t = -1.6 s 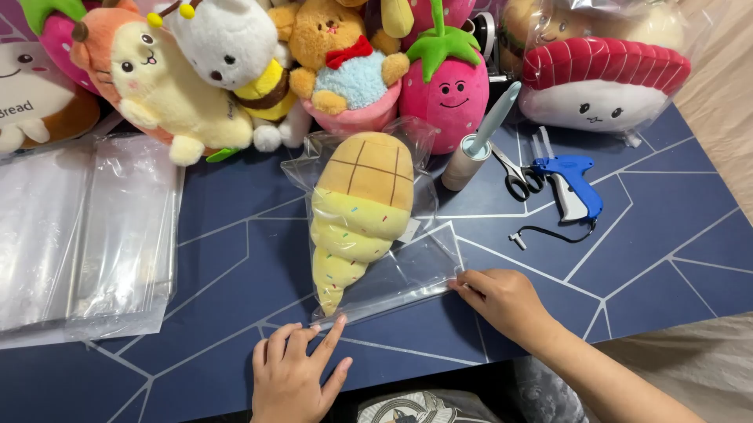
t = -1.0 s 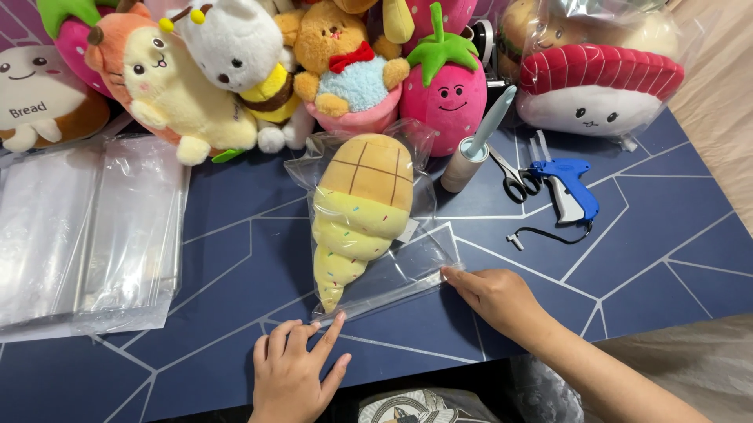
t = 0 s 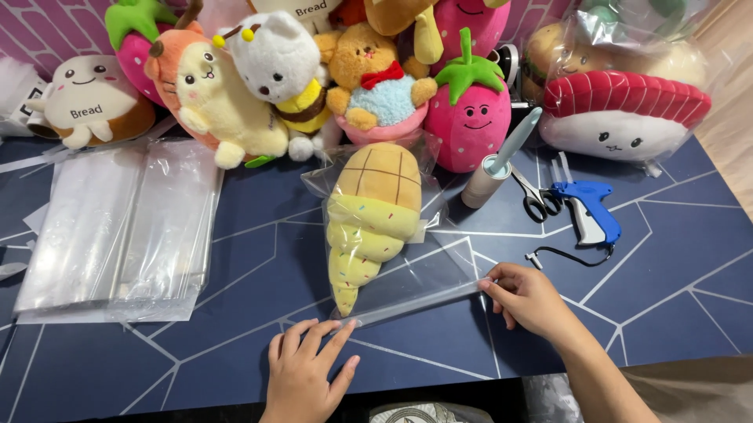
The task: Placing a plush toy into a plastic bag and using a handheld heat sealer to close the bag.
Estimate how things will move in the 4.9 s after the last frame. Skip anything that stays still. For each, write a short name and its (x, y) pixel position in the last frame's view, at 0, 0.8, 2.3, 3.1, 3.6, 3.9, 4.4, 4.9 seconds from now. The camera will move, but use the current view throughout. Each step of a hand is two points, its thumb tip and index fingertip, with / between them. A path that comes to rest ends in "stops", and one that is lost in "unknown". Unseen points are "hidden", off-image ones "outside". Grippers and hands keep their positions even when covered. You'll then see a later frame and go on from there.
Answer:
ice cream plush in clear bag: (374, 223) (380, 221) (344, 249) (337, 242) (338, 243) (340, 242) (346, 242) (368, 226)
left hand: (354, 357)/(353, 324) (344, 328)/(343, 319) (384, 358)/(357, 311) (390, 347)/(366, 359) (390, 348)/(369, 355) (389, 347)/(369, 356) (392, 352)/(368, 359) (263, 220)/(236, 185)
right hand: (481, 281)/(488, 295) (485, 283)/(492, 296) (419, 223)/(389, 209) (445, 286)/(437, 298) (429, 307)/(419, 294) (412, 293)/(418, 303) (437, 256)/(441, 261) (438, 174)/(435, 163)

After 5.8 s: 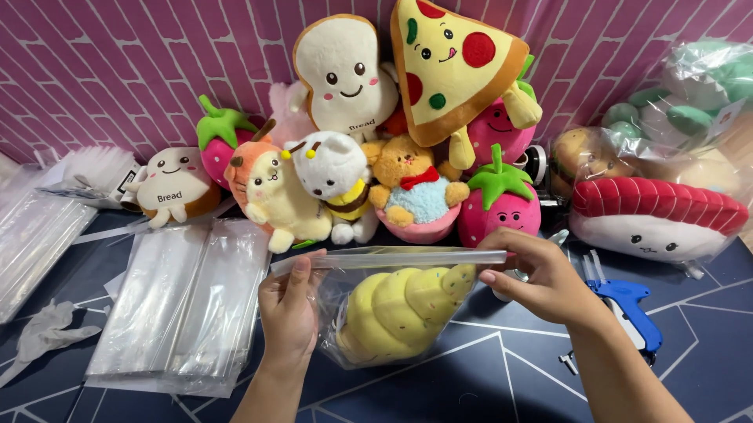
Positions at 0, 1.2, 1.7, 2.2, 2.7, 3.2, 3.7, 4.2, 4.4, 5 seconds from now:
ice cream plush in clear bag: (398, 310) (430, 313) (431, 310) (427, 314) (429, 315) (426, 317) (420, 314) (422, 328) (425, 330) (426, 335)
left hand: (302, 261)/(317, 255) (349, 267)/(349, 281) (347, 270)/(349, 284) (349, 272)/(352, 286) (351, 275)/(353, 289) (348, 277)/(350, 291) (345, 275)/(345, 288) (370, 308)/(365, 315) (379, 316)/(371, 327) (402, 352)/(400, 347)
right hand: (480, 273)/(474, 265) (646, 198)/(632, 204) (548, 194)/(541, 205) (549, 192)/(547, 200) (552, 212)/(546, 216) (544, 221)/(542, 225) (566, 274)/(554, 275) (514, 278)/(502, 285) (514, 275)/(502, 284) (496, 280)/(493, 297)

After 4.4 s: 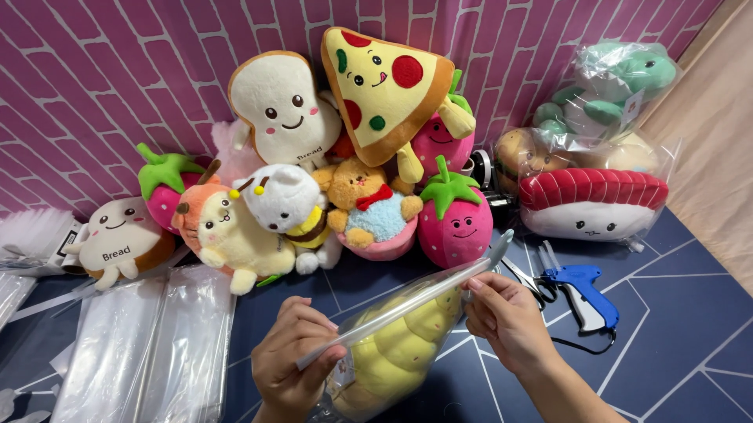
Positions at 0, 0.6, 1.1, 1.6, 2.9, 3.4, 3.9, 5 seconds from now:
ice cream plush in clear bag: (393, 350) (396, 354) (396, 354) (397, 354) (369, 352) (372, 362) stops
left hand: (341, 347)/(336, 358) (368, 380)/(366, 374) (355, 375)/(357, 374) (352, 365)/(352, 372) (183, 396)/(211, 347) (359, 289)/(348, 267) (384, 265)/(368, 262) (384, 276)/(377, 258)
right hand: (473, 279)/(463, 289) (458, 286)/(459, 303) (470, 284)/(470, 298) (471, 291)/(458, 302) (425, 263)/(412, 266) (423, 259)/(410, 263) (420, 264)/(403, 259) (417, 258)/(403, 258)

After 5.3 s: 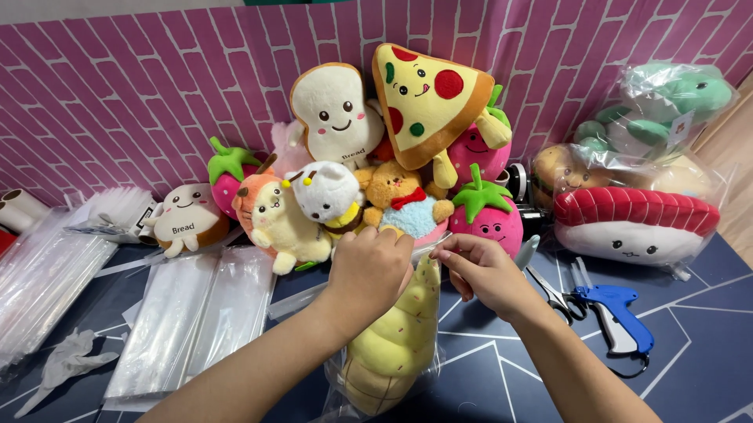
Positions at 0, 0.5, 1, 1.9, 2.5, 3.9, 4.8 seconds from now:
ice cream plush in clear bag: (391, 341) (393, 342) (394, 341) (395, 341) (392, 346) (386, 330) (418, 303)
left hand: (401, 258)/(399, 253) (412, 266)/(397, 263) (414, 253)/(412, 260) (415, 258)/(416, 262) (419, 268)/(417, 273) (418, 396)/(351, 322) (381, 317)/(390, 284)
right hand: (442, 256)/(431, 258) (433, 253)/(428, 260) (435, 258)/(433, 264) (445, 252)/(441, 240) (436, 279)/(434, 273) (443, 384)/(415, 347) (459, 350)/(450, 313)

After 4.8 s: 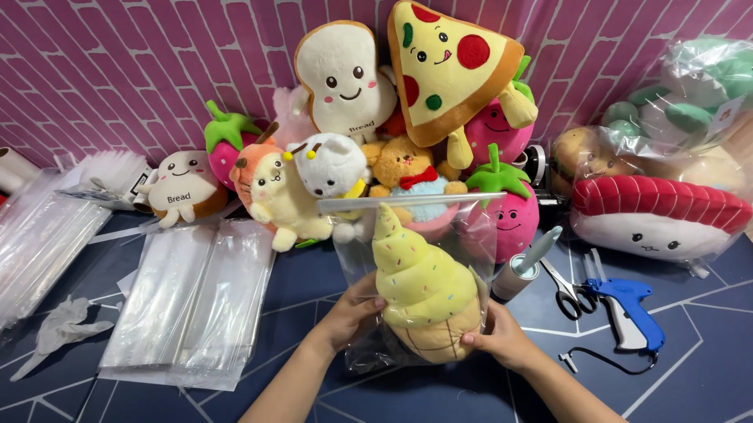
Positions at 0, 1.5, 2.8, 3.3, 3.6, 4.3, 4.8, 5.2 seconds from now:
ice cream plush in clear bag: (424, 288) (424, 287) (424, 304) (431, 303) (433, 302) (426, 300) (416, 290) (408, 301)
left hand: (385, 301)/(396, 267) (382, 305)/(385, 273) (324, 236)/(330, 245) (337, 236)/(340, 245) (349, 236)/(346, 243) (321, 272)/(335, 224) (385, 332)/(375, 262) (391, 342)/(370, 273)
right hand: (463, 338)/(455, 299) (465, 337)/(464, 287) (527, 247)/(525, 252) (532, 241)/(531, 239) (532, 233)/(532, 243) (573, 283)/(566, 236) (456, 350)/(474, 302) (455, 352)/(470, 313)

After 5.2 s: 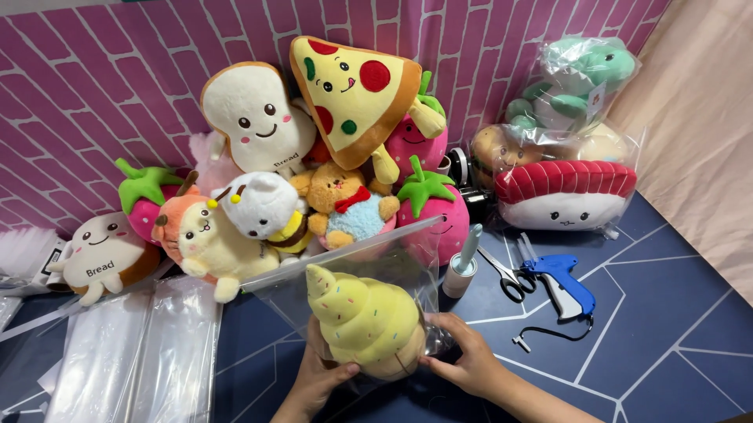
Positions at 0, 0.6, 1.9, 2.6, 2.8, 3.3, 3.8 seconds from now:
ice cream plush in clear bag: (367, 321) (367, 322) (577, 94) (510, 51) (502, 48) (511, 50) (526, 86)
green dinosaur plush in clear bag: (573, 85) (573, 85) (573, 85) (573, 85) (576, 82) (588, 70) (605, 78)
left hand: (356, 367)/(325, 301) (345, 369)/(337, 310) (551, 144)/(505, 81) (502, 74)/(473, 45) (496, 67)/(465, 35) (501, 67)/(468, 38) (519, 94)/(489, 72)
right hand: (422, 359)/(427, 318) (476, 384)/(480, 321) (614, 167)/(632, 135) (602, 84)/(624, 69) (582, 89)/(612, 83) (617, 60)/(622, 66) (638, 65)/(645, 67)

